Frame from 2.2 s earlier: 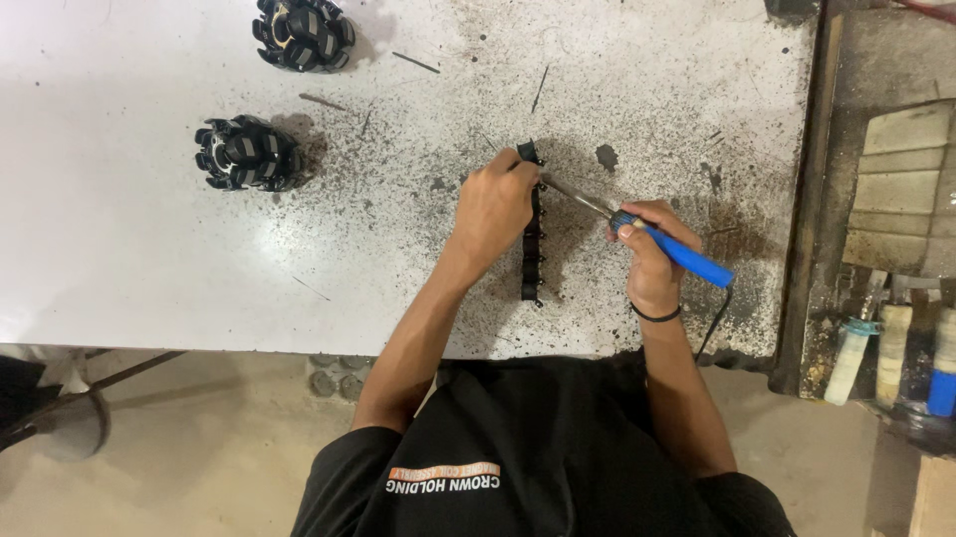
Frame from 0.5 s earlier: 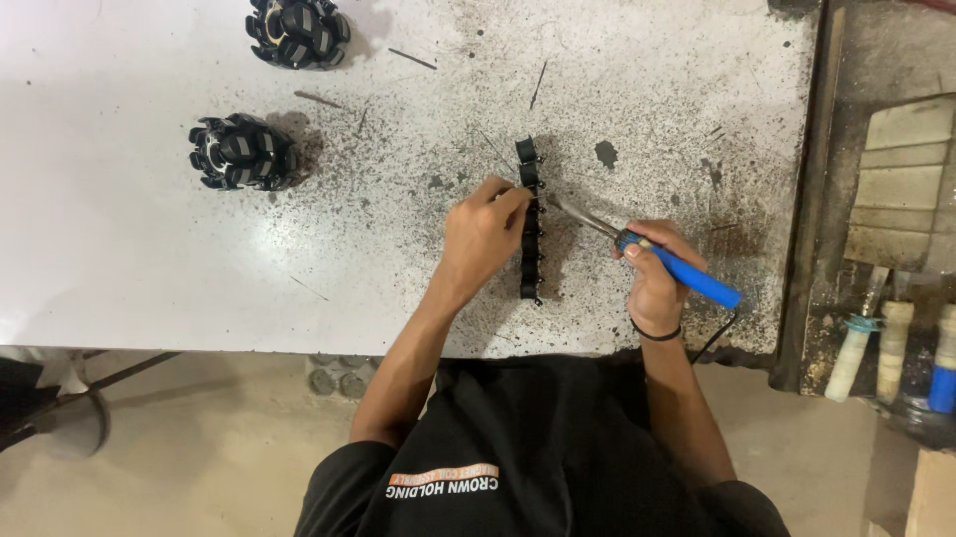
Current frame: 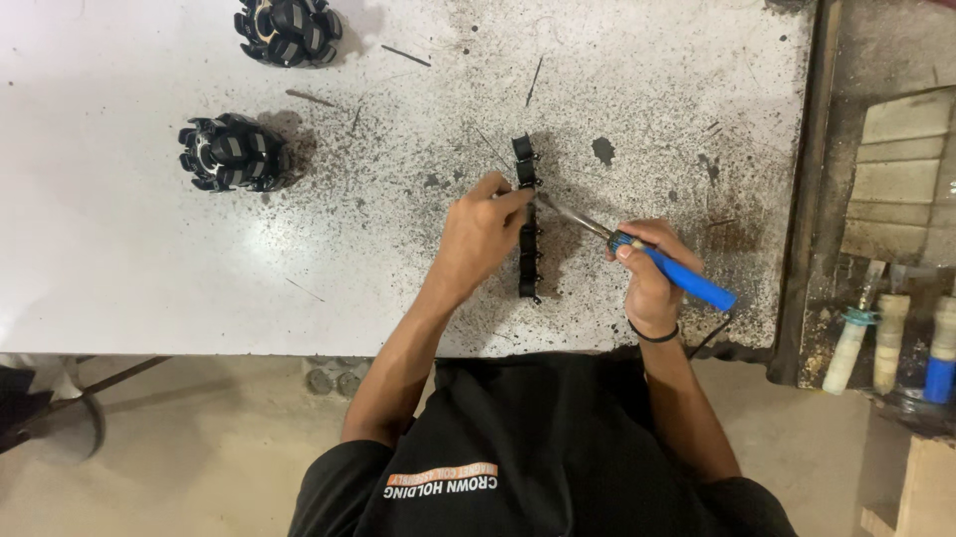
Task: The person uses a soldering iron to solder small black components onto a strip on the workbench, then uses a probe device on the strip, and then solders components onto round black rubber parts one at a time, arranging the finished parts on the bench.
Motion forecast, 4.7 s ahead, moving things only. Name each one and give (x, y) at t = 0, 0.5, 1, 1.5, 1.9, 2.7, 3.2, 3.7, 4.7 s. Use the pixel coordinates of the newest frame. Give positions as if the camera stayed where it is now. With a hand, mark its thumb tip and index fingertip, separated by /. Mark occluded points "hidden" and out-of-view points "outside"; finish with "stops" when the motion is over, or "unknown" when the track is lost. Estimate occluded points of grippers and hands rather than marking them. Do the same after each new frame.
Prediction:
blue-handled soldering iron: (645, 254) (646, 254) (653, 249) (682, 261) (650, 274) (643, 283) (649, 279) (690, 256) (666, 209)
left hand: (521, 207)/(530, 195) (524, 204)/(529, 194) (522, 200)/(529, 192) (508, 209)/(509, 202) (522, 226)/(528, 217) (524, 228)/(533, 217) (525, 226)/(531, 216) (520, 219)/(518, 217) (528, 198)/(532, 188)
right hand: (624, 248)/(623, 228) (628, 248)/(628, 228) (632, 247)/(631, 226) (662, 258)/(662, 235) (633, 269)/(633, 251) (628, 274)/(631, 250) (630, 273)/(630, 249) (668, 258)/(671, 233) (628, 223)/(623, 192)

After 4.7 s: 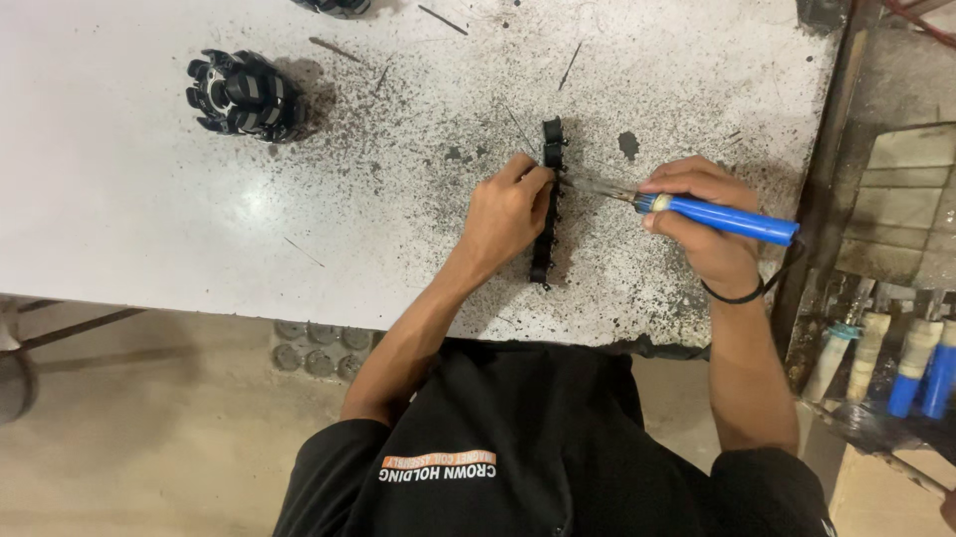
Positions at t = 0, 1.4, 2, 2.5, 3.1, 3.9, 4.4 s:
blue-handled soldering iron: (684, 209) (722, 260) (651, 323) (642, 315) (645, 311) (641, 318) (637, 318)
left hand: (541, 186)/(546, 176) (527, 199)/(536, 185) (527, 249)/(531, 238) (529, 243)/(538, 229) (536, 248)/(543, 231) (535, 243)/(541, 231) (537, 237)/(543, 229)
right hand: (645, 219)/(644, 188) (691, 267)/(690, 239) (635, 316)/(633, 295) (625, 305)/(627, 286) (629, 299)/(627, 282) (622, 307)/(629, 286) (619, 307)/(626, 284)

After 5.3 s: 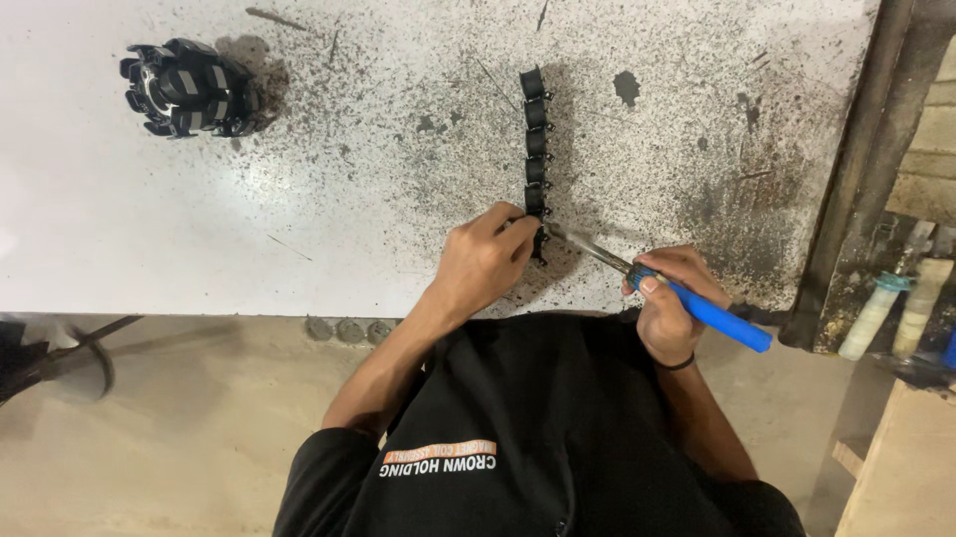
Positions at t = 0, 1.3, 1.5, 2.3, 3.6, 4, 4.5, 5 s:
blue-handled soldering iron: (663, 289) (668, 296) (656, 297) (707, 289) (667, 311) (666, 311) (667, 310) (689, 306)
left hand: (527, 236)/(533, 224) (531, 237)/(539, 220) (528, 235)/(536, 222) (519, 236)/(522, 226) (528, 266)/(533, 249) (527, 266)/(533, 249) (527, 264)/(533, 248) (516, 263)/(520, 248)
right hand: (649, 280)/(645, 262) (651, 285)/(651, 264) (638, 286)/(640, 265) (695, 282)/(690, 261) (650, 303)/(648, 281) (651, 303)/(647, 283) (651, 300)/(645, 281) (674, 299)/(671, 277)

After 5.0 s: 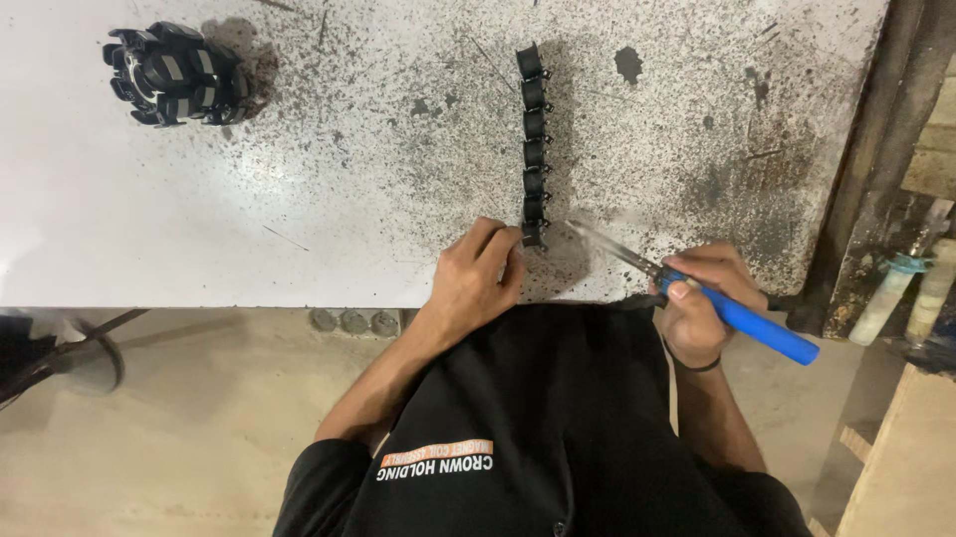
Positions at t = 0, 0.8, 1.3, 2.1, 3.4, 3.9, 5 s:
blue-handled soldering iron: (695, 292) (742, 303) (723, 288) (720, 287) (723, 284) (736, 288) outside
strip of small black coils: (533, 149) (523, 151) (517, 153) (527, 155) (528, 153) (537, 152) (537, 176)
left hand: (516, 251)/(520, 235) (515, 254)/(515, 230) (483, 259)/(487, 231) (500, 265)/(506, 234) (487, 191)/(492, 180) (515, 199)/(521, 181) (117, 307)/(83, 301)
right hand: (678, 285)/(676, 263) (721, 289)/(716, 266) (700, 279)/(694, 258) (698, 278)/(695, 257) (697, 273)/(692, 255) (715, 278)/(709, 258) outside

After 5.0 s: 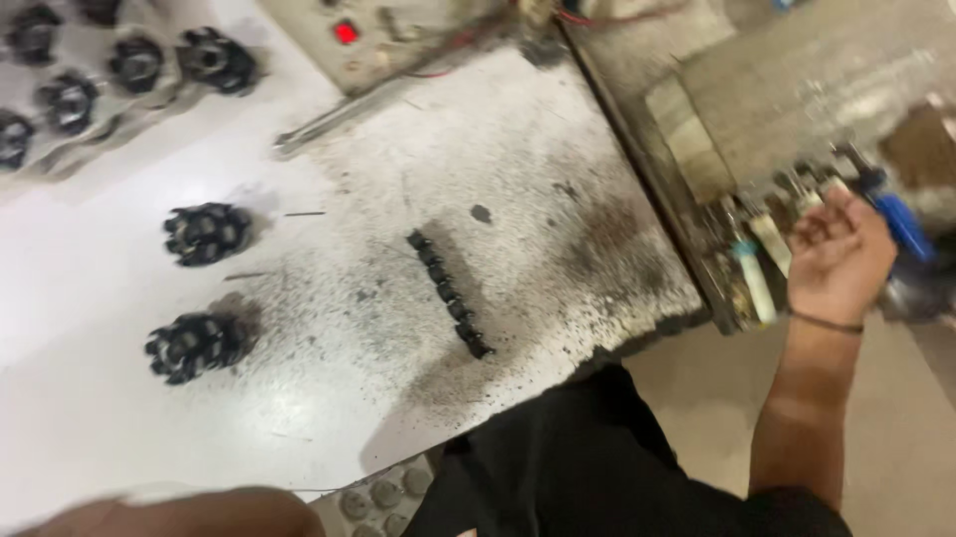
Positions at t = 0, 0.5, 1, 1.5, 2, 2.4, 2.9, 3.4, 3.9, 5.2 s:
thin solder wire: hidden (375, 392) (324, 386) (342, 411) (326, 382) (323, 373) (320, 376) (306, 405) stops
left hand: (157, 509)/(133, 502) (402, 370)/(381, 331) (314, 473)/(325, 472) (344, 448)/(346, 444) (315, 441)/(332, 427) (314, 448)/(338, 424) (305, 457)/(324, 435) (388, 363)/(376, 355) (330, 288)/(327, 286) (317, 291)/(295, 272)
right hand: (866, 197)/(835, 192) (422, 369)/(407, 363) (382, 262)/(371, 267) (405, 297)/(393, 301) (358, 266)/(356, 268) (472, 277)/(468, 265) (589, 311)/(598, 293) (587, 310)/(593, 291) (563, 324)/(575, 304) (629, 279)/(654, 258)

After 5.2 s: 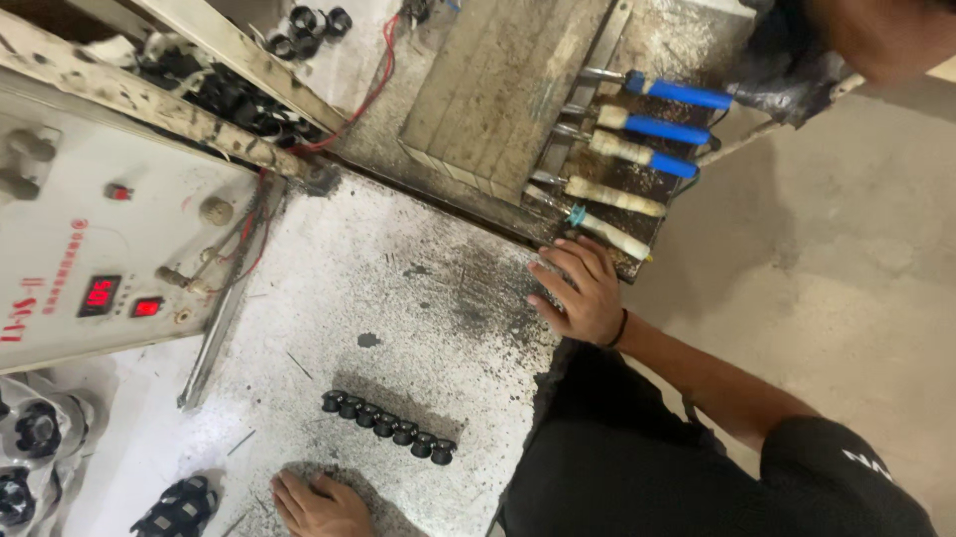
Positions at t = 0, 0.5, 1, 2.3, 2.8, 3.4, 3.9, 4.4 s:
test probe with red leads: (405, 9) (405, 9) (405, 9) (405, 9) (452, 177) (486, 299) (467, 356) (464, 356)
left hand: (315, 478)/(285, 477) (318, 460)/(288, 453) (320, 448)/(287, 442) (325, 433)/(289, 431) (328, 436)/(292, 433) (330, 439)/(291, 440) stops
right hand: (528, 295)/(531, 265) (531, 281)/(535, 256) (539, 272)/(542, 248) unknown

